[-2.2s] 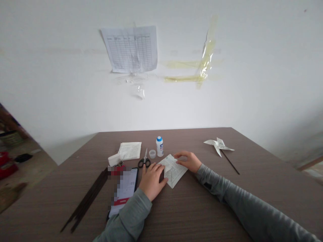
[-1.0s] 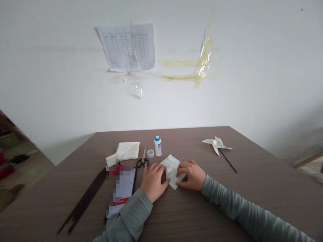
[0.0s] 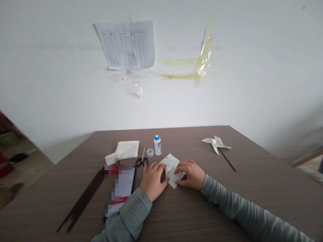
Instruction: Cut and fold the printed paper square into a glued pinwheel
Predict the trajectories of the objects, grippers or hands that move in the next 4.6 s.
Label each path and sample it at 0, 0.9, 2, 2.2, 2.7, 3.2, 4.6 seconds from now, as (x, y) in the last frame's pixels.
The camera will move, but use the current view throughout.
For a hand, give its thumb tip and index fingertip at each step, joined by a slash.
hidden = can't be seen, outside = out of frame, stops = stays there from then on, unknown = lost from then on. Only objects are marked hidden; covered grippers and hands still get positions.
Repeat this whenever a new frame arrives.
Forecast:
left hand: (165, 178)/(168, 168) (165, 179)/(168, 168) (166, 180)/(170, 169) (166, 180)/(172, 170) stops
right hand: (176, 182)/(174, 176) (175, 173)/(176, 179) (173, 170)/(172, 174) (174, 170)/(172, 174) (175, 172)/(171, 171) (174, 175)/(170, 173) (174, 175)/(170, 173)

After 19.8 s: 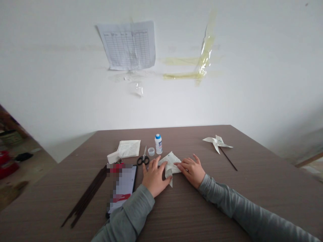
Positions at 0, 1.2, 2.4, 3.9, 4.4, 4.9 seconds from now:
left hand: (166, 177)/(167, 164) (167, 171)/(168, 162) (170, 177)/(170, 165) (169, 178)/(166, 166) (165, 177)/(163, 165) (162, 175)/(161, 165)
right hand: (177, 165)/(171, 166) (181, 170)/(173, 167) (180, 171)/(174, 165) (181, 166)/(176, 160) (167, 151)/(158, 148) (163, 151)/(151, 147)

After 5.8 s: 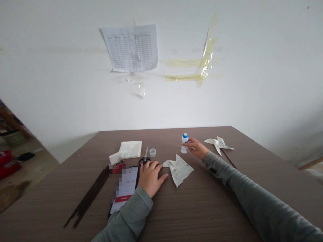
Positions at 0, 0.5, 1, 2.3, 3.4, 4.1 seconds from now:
printed paper square (partly folded pinwheel): (179, 170) (179, 173) (181, 174) (183, 176) stops
white glue bottle with blue top: (185, 143) (192, 150) (193, 151) (185, 159) stops
left hand: (164, 173)/(164, 167) (158, 171)/(163, 171) (160, 168)/(164, 170) (171, 173)/(172, 172) (172, 177)/(174, 176) (172, 177)/(174, 176)
right hand: (188, 148)/(179, 146) (195, 152)/(186, 148) (195, 154)/(187, 147) (179, 164)/(184, 162) (177, 166)/(181, 164) (178, 164)/(184, 164)

